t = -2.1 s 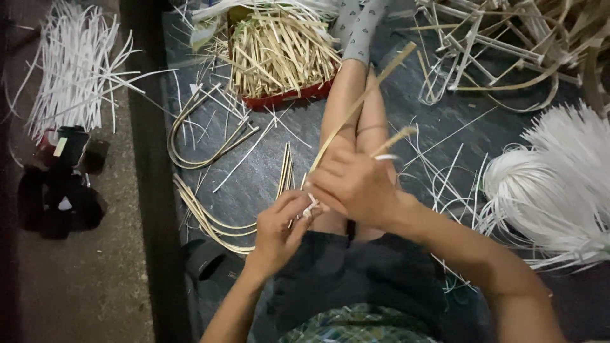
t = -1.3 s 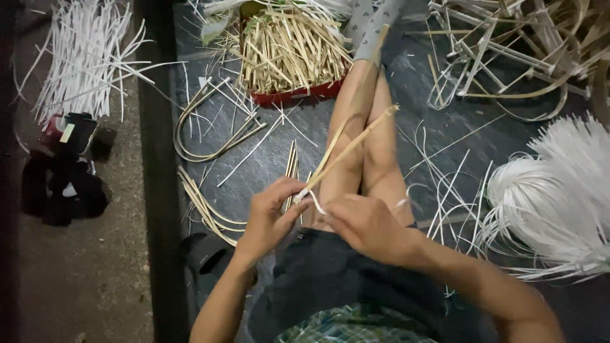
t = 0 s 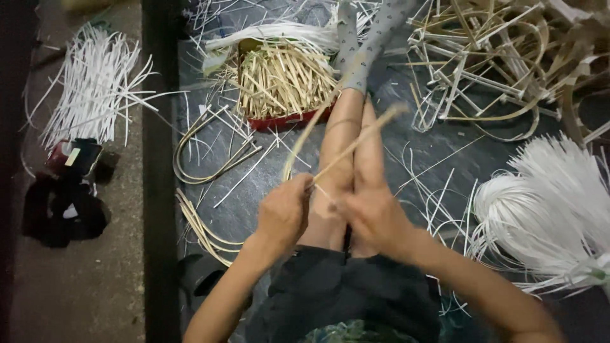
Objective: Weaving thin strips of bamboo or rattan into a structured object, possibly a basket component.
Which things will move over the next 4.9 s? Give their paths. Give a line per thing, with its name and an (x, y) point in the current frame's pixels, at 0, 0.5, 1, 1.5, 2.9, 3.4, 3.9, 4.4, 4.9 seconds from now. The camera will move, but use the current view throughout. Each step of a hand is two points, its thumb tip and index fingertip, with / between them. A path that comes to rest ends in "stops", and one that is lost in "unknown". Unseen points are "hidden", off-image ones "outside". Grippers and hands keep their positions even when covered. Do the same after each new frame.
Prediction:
bent bamboo frame: (319, 174) (341, 227) (331, 194) (330, 181) (343, 210) (328, 196) (326, 198) (305, 180) (298, 173)
white binding strip: (326, 194) (350, 198) (342, 216) (344, 216) (342, 212) (341, 222) (342, 229) (343, 225) (359, 207)
left hand: (307, 191)/(308, 181) (322, 239)/(329, 226) (317, 211)/(321, 202) (316, 200)/(322, 190) (325, 229)/(325, 222) (314, 218)/(317, 210) (315, 214)/(319, 200) (302, 204)/(309, 191) (294, 191)/(300, 178)
right hand: (340, 205)/(336, 202) (366, 171)/(364, 164) (367, 233)/(365, 242) (369, 248)/(360, 242) (369, 207)/(359, 212) (369, 236)/(358, 238) (360, 247)/(359, 262) (393, 266)/(384, 273) (434, 200)/(432, 185)

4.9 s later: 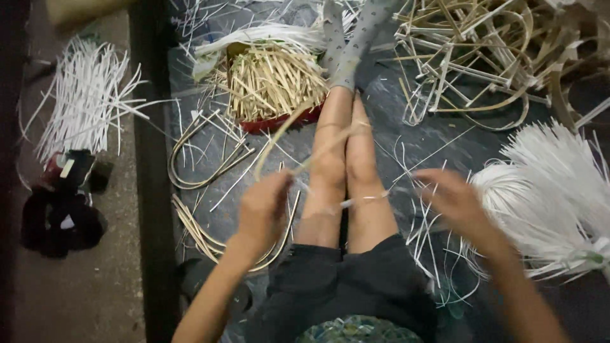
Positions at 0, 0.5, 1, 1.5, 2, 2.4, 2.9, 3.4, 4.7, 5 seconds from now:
bent bamboo frame: (286, 171) (310, 187) (319, 190) (329, 203) (182, 139) (322, 176) (293, 186) (287, 181) (297, 183) (298, 191)
white binding strip: (348, 202) (346, 191) (352, 189) (352, 182) (325, 175) (360, 196) (310, 185) (309, 194) (301, 226) (306, 189)
left hand: (282, 190)/(287, 176) (315, 214)/(321, 196) (316, 221)/(324, 202) (327, 225)/(332, 210) (174, 154)/(179, 149) (306, 191)/(313, 176) (293, 210)/(298, 196) (287, 207)/(291, 187) (285, 206)/(288, 186) (295, 211)/(296, 197)
right hand: (425, 191)/(423, 177) (356, 204)/(354, 193) (364, 192)/(358, 185) (371, 178)/(370, 170) (497, 211)/(488, 211) (373, 202)/(368, 175) (323, 195)/(319, 182) (317, 202)/(321, 201) (316, 239)/(316, 237) (321, 158)/(320, 160)

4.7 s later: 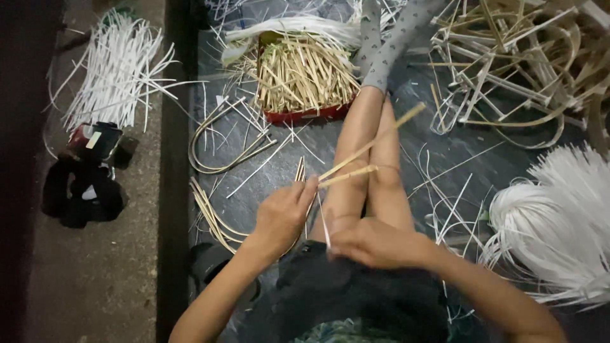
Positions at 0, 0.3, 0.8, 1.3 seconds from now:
white binding strip: (324, 224) (331, 187) (395, 180) (337, 210)
left hand: (309, 202)/(315, 182) (320, 208)/(323, 195) (318, 206)/(325, 190) (322, 204)/(331, 186)
right hand: (338, 239)/(338, 237) (350, 157)/(348, 160) (347, 205)/(346, 207) (348, 211)/(348, 219)

